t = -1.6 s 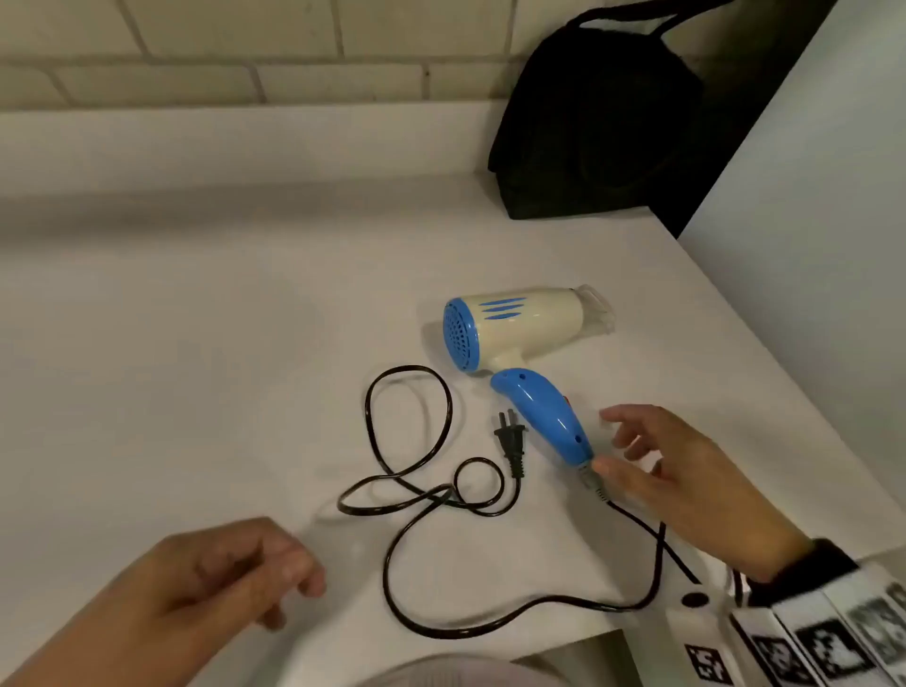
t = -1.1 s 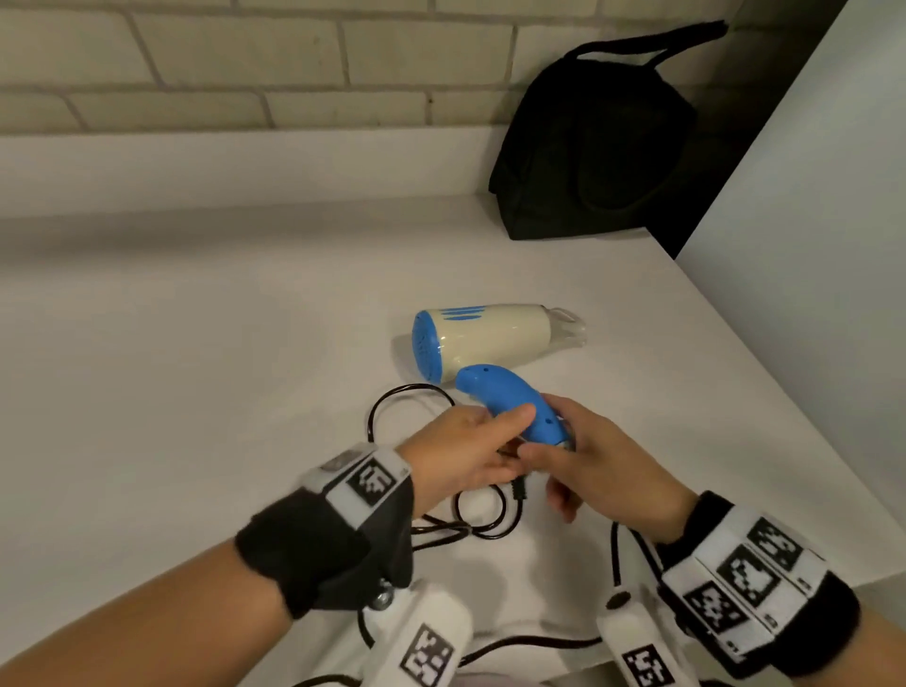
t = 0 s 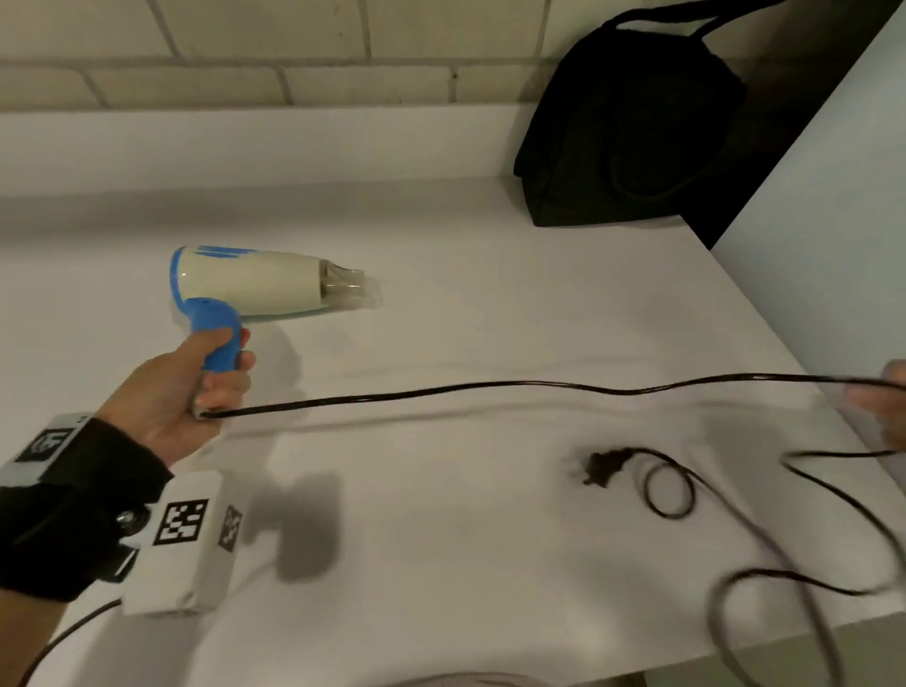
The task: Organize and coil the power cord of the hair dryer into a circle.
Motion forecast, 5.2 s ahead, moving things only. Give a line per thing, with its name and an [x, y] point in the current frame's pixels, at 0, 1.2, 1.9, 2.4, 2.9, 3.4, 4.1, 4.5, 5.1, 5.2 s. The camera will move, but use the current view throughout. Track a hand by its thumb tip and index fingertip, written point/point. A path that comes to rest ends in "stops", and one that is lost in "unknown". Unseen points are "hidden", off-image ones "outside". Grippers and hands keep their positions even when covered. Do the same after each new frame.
black power cord with plug: hidden [477, 335] hidden hidden hidden [522, 214] [435, 353] [405, 365] [393, 415] [392, 421]

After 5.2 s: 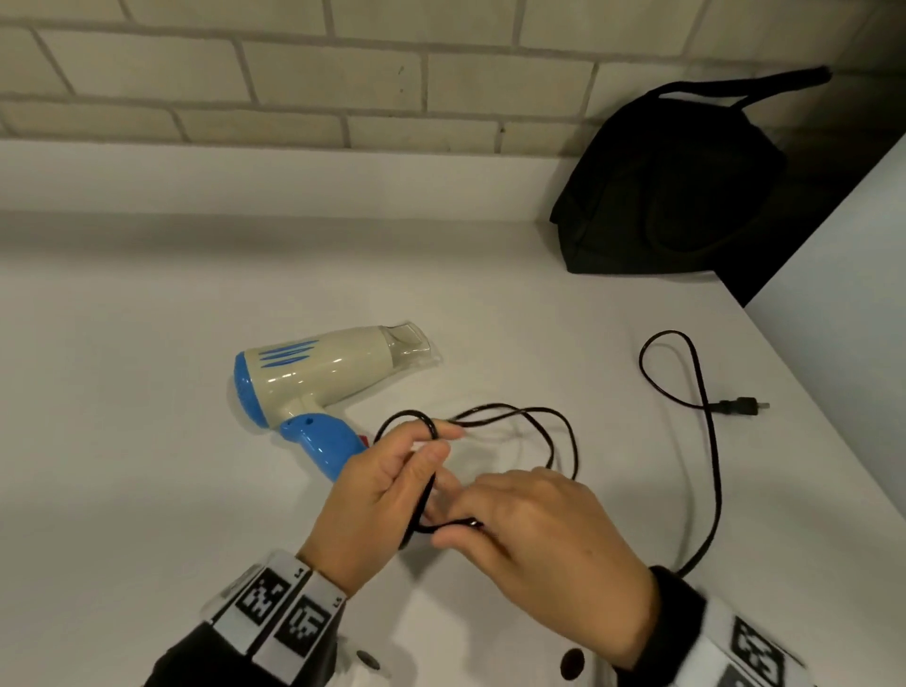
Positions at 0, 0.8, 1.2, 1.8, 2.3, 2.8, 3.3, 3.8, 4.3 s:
black power cord with plug: [432, 460] [424, 457] [409, 442] [411, 383] [436, 373] [404, 395] [418, 447] [427, 460] [426, 406]
left hand: [446, 442]/[468, 438] [397, 437]/[406, 491] [376, 412]/[390, 458] [355, 344]/[382, 383] [436, 377]/[442, 423] [426, 415]/[435, 425] [388, 398]/[387, 426] [433, 509]/[429, 517] [366, 412]/[345, 445]
right hand: [431, 538]/[445, 553] [427, 427]/[432, 462] [417, 381]/[386, 424] [440, 380]/[440, 363] [407, 477]/[408, 497] [416, 507]/[418, 498] [489, 463]/[471, 443] [508, 433]/[511, 473] [555, 562]/[534, 581]

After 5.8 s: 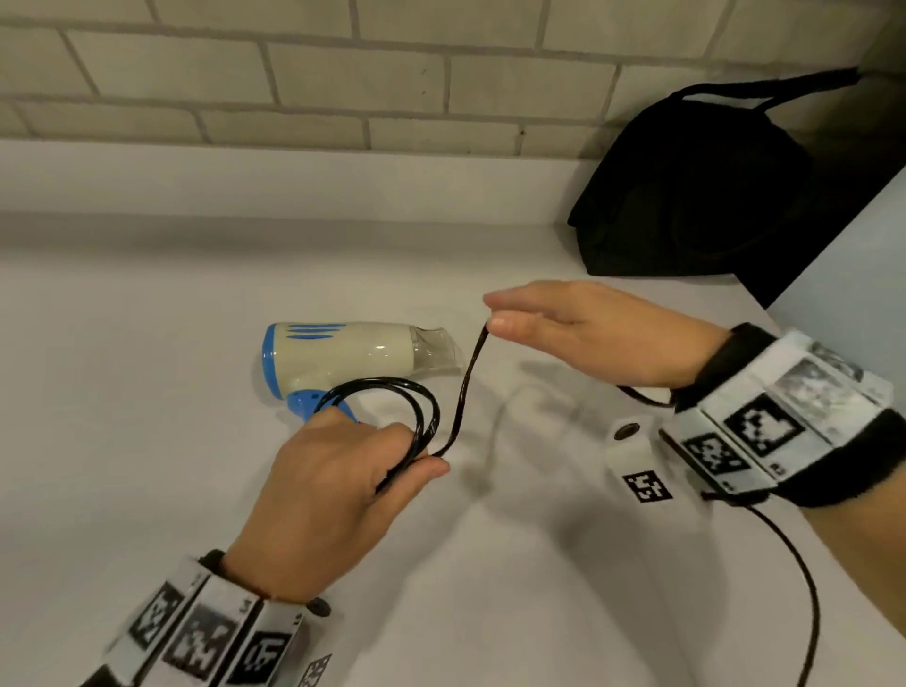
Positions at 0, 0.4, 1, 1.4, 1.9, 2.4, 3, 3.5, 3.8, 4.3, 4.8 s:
black power cord with plug: [425, 411] [406, 402] [424, 455] [448, 380] [426, 459] [486, 425] [431, 436] [421, 470] [441, 457] [442, 472] [446, 470]
left hand: [446, 451]/[384, 491] [443, 453]/[417, 470] [445, 460]/[442, 464] [396, 442]/[391, 414] [421, 332]/[436, 383] [482, 408]/[434, 483] [395, 359]/[399, 408] [404, 376]/[391, 436] [425, 374]/[436, 414] [436, 388]/[442, 424] [411, 375]/[435, 404]
right hand: [486, 315]/[473, 314] [514, 330]/[477, 350] [543, 612]/[543, 631] [513, 501]/[445, 439] [430, 585]/[458, 558] [518, 326]/[527, 353] [418, 470]/[389, 406] [423, 428]/[428, 445] [440, 418]/[439, 425] [453, 397]/[440, 424] [437, 385]/[433, 407]

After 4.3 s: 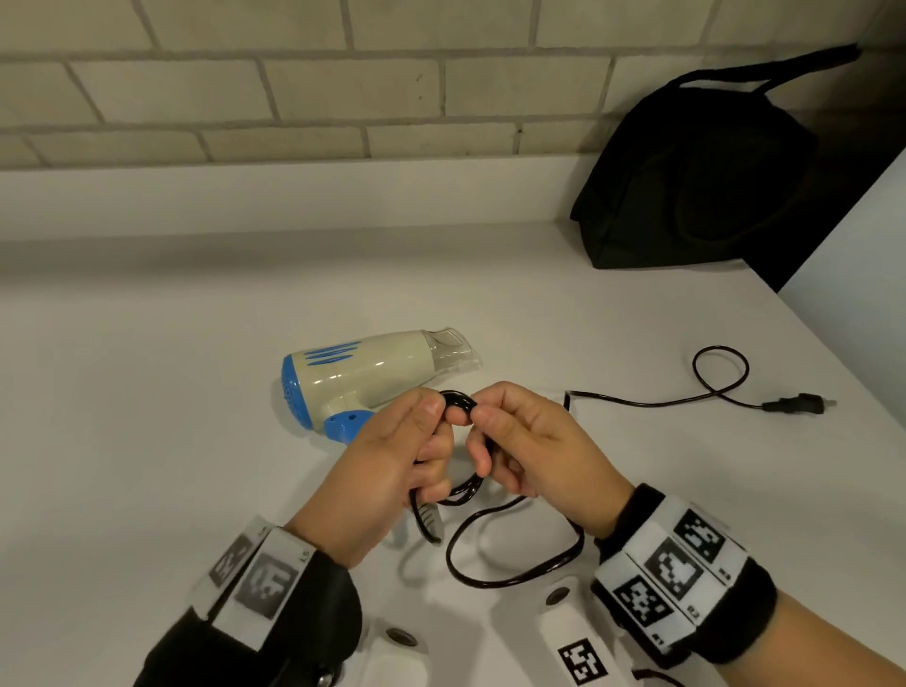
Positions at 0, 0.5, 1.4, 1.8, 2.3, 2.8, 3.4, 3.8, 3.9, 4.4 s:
black power cord with plug: [462, 475] [465, 472] [442, 404] [455, 438] [447, 421] [500, 430] [428, 408] [456, 403] [470, 411] [490, 448]
left hand: [450, 391]/[459, 427] [425, 379]/[450, 407] [395, 365]/[416, 393] [407, 365]/[423, 392] [431, 332]/[453, 382] [494, 396]/[492, 456] [370, 333]/[390, 387] [485, 404]/[485, 426] [497, 415]/[485, 442] [531, 476]/[515, 478]
right hand: [468, 399]/[457, 426] [451, 388]/[448, 410] [637, 313]/[615, 345] [464, 535]/[422, 497] [502, 438]/[487, 430] [509, 394]/[530, 392] [512, 422]/[500, 417] [484, 493]/[471, 505] [472, 486]/[469, 499] [470, 537]/[454, 386]

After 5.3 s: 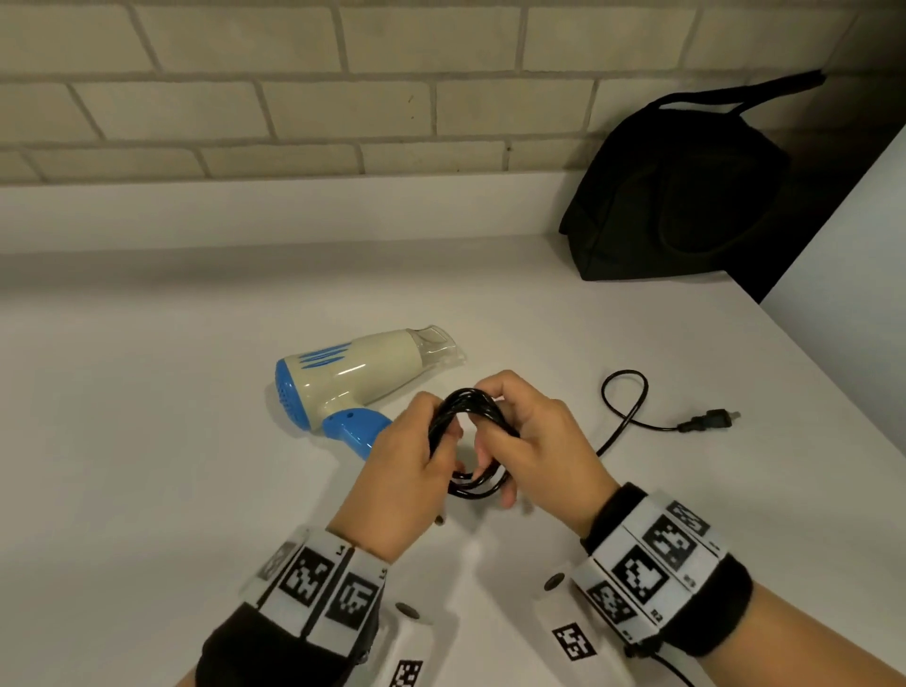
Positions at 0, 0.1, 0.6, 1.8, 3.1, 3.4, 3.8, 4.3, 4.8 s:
black power cord with plug: [471, 442] [470, 443] [451, 467] [391, 411] [396, 467] [367, 454] [411, 466] [456, 476] [478, 478]
left hand: [456, 417]/[461, 429] [448, 419]/[450, 430] [428, 449]/[447, 448] [340, 343]/[352, 389] [381, 425]/[324, 470] [318, 402]/[285, 453] [381, 411]/[345, 462] [458, 440]/[397, 488] [444, 400]/[464, 456]
right hand: [471, 418]/[461, 413] [469, 418]/[459, 416] [477, 443]/[453, 443] [502, 420]/[495, 416] [513, 430]/[514, 432] [582, 417]/[573, 435] [588, 454]/[572, 427] [432, 509]/[417, 423] [471, 431]/[477, 458]

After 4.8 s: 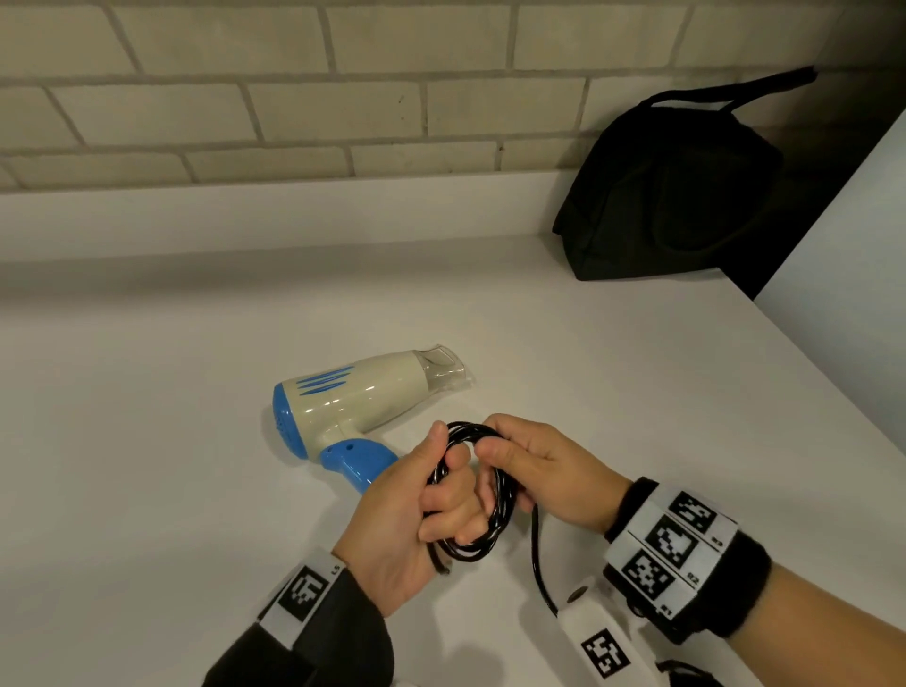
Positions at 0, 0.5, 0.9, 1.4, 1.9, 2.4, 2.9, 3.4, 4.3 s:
black power cord with plug: [477, 489] [426, 434] [475, 413] [510, 507] [486, 510] [481, 490] [495, 438] [492, 441] [481, 448]
left hand: [441, 410]/[463, 468] [369, 370]/[389, 415] [497, 417]/[499, 457] [522, 456]/[486, 503] [493, 444]/[446, 488] [482, 430]/[476, 451] [479, 447]/[471, 410] [476, 463]/[482, 433] [480, 472]/[473, 429]
right hand: [469, 439]/[476, 468] [582, 490]/[565, 486] [580, 556]/[528, 583] [515, 445]/[528, 434] [469, 419]/[445, 414] [462, 490]/[464, 459] [499, 410]/[494, 425] [493, 416]/[498, 420] [480, 421]/[479, 422]

